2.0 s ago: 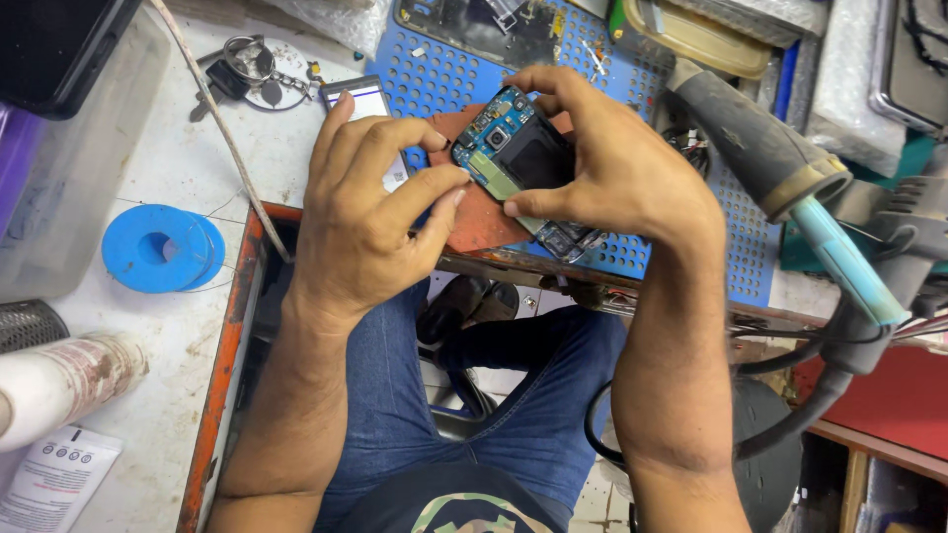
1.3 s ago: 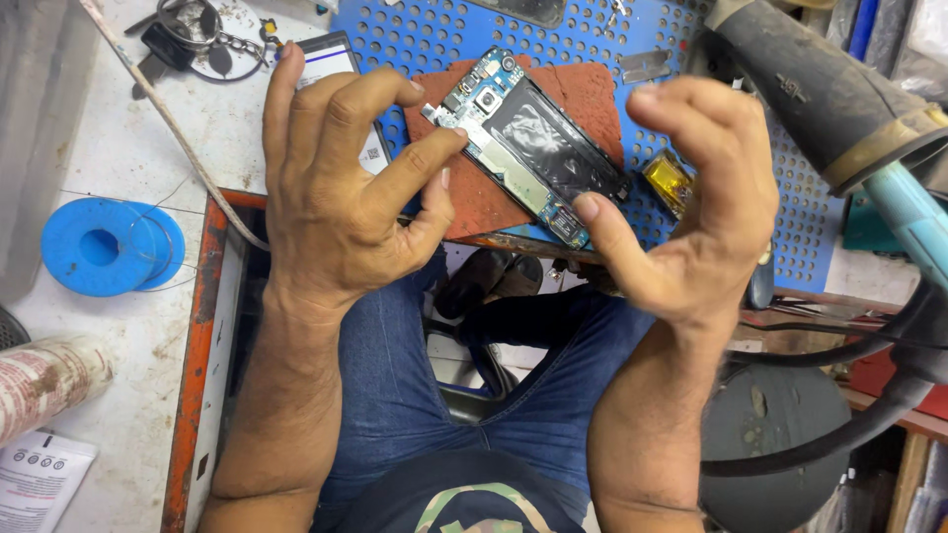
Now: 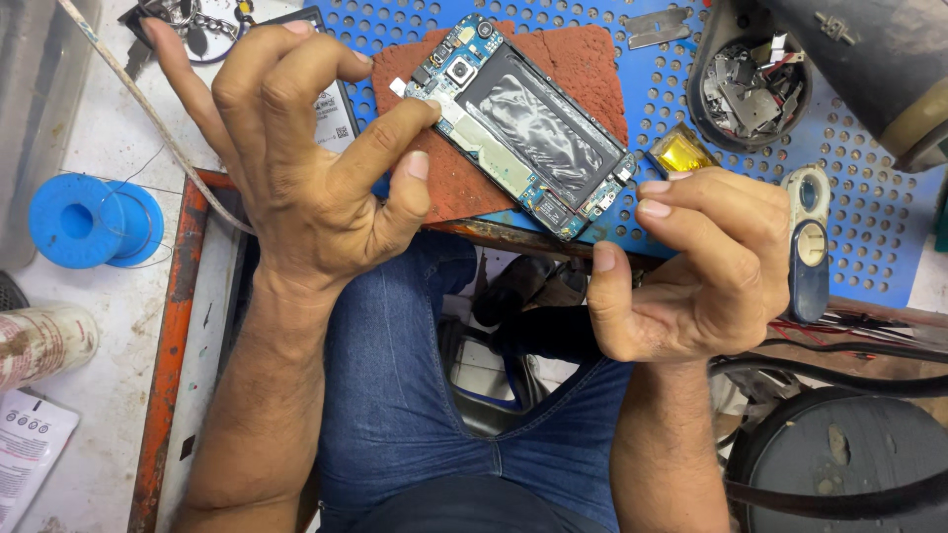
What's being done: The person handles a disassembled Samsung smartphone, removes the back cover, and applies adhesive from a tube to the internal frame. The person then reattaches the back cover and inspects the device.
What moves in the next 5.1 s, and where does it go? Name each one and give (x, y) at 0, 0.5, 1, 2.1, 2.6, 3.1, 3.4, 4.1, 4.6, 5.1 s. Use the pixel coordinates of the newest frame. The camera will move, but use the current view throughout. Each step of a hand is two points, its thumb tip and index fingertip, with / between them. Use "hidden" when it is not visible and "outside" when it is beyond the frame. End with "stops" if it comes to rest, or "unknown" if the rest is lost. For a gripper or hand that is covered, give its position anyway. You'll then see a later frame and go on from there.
flat phone battery: (320, 101) (320, 101) (320, 101) (320, 101) (320, 101) (316, 41) (410, 109) (279, 136) (281, 145) (331, 162)
left hand: (418, 153)/(429, 111) (418, 162)/(429, 111) (421, 165)/(428, 109) (327, 178)/(218, 74) (202, 231)/outside (179, 198)/outside (267, 175)/(242, 71) (321, 299)/(262, 269) (313, 329)/(306, 297) (330, 338)/(346, 296)
right hand: (603, 232)/(655, 209) (605, 230)/(656, 208) (611, 233)/(663, 215) (641, 246)/(694, 219) (268, 224)/(295, 163) (303, 88)/(331, 59) (449, 156)/(415, 114) (281, 174)/(275, 133) (239, 186)/(238, 165) (18, 521)/outside

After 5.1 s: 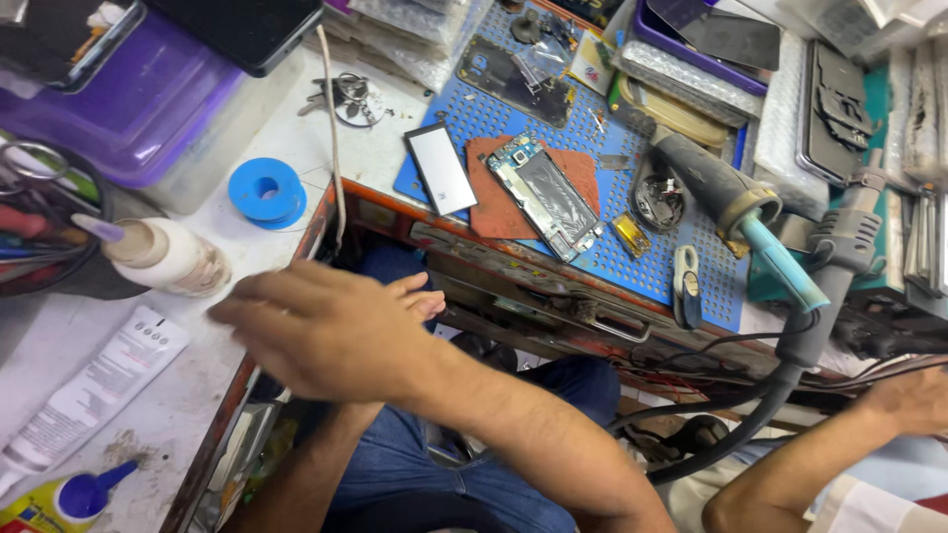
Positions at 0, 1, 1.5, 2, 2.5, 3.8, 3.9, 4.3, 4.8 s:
white B-7000 glue tube: (95, 389) (559, 411) (577, 409) (494, 345) (498, 339) (572, 337) (579, 321) (604, 302) (675, 192)
small white glue cap: (7, 481) (490, 350) (510, 343) (448, 304) (451, 302) (498, 326) (506, 323) (524, 299) (506, 315)
left hand: (409, 301)/(423, 274) (522, 385)/(525, 342) (524, 371)/(530, 337) (456, 312)/(473, 301) (460, 309)/(476, 296) (498, 292)/(489, 354) (494, 287)/(506, 332) (526, 293)/(531, 298) (522, 321)/(515, 317)
right hand: (250, 342)/(221, 316) (594, 404)/(585, 372) (595, 427)/(590, 326) (545, 269)/(570, 223) (538, 273)/(569, 223) (549, 331)/(557, 292) (553, 315)/(560, 281) (570, 296)/(581, 271) (637, 189)/(639, 190)

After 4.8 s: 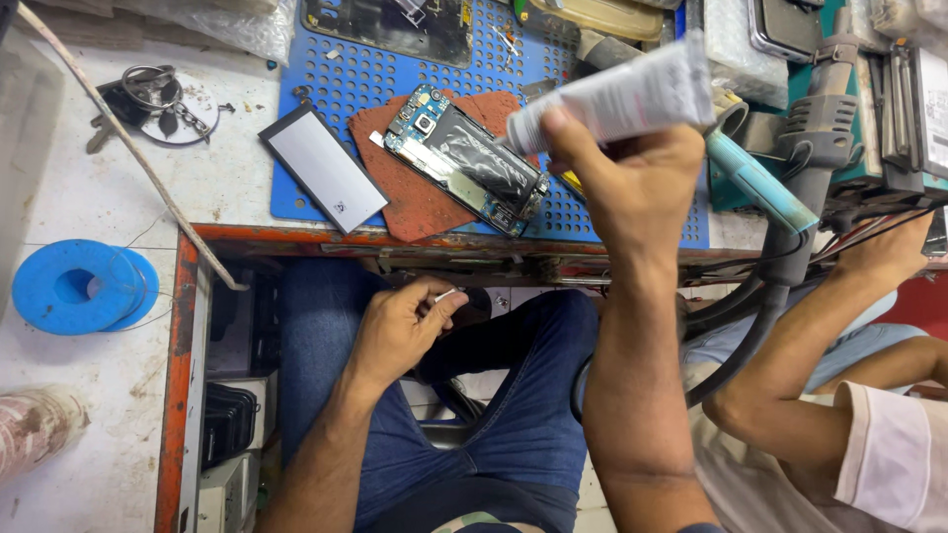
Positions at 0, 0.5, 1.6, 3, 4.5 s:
white B-7000 glue tube: (610, 101) (546, 61) (600, 100) (600, 161) (544, 108)
right hand: (557, 121)/(563, 116) (495, 76)/(511, 67) (550, 112)/(562, 108) (551, 176)/(562, 166) (484, 126)/(495, 115)

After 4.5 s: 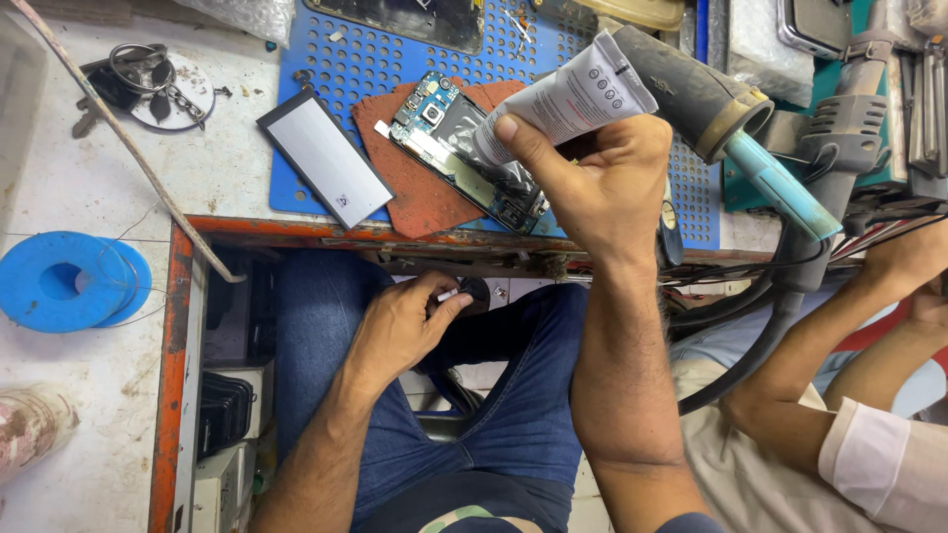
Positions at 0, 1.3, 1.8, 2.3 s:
white B-7000 glue tube: (566, 104) (603, 278) (599, 288) (597, 289)
small white glue cap: (447, 295) (487, 338) (506, 344) (502, 341)
left hand: (464, 297)/(452, 285) (505, 350)/(506, 324) (509, 352)/(521, 326) (506, 350)/(515, 323)
right hand: (502, 121)/(513, 109) (605, 281)/(570, 276) (606, 287)/(567, 285) (602, 289)/(563, 288)

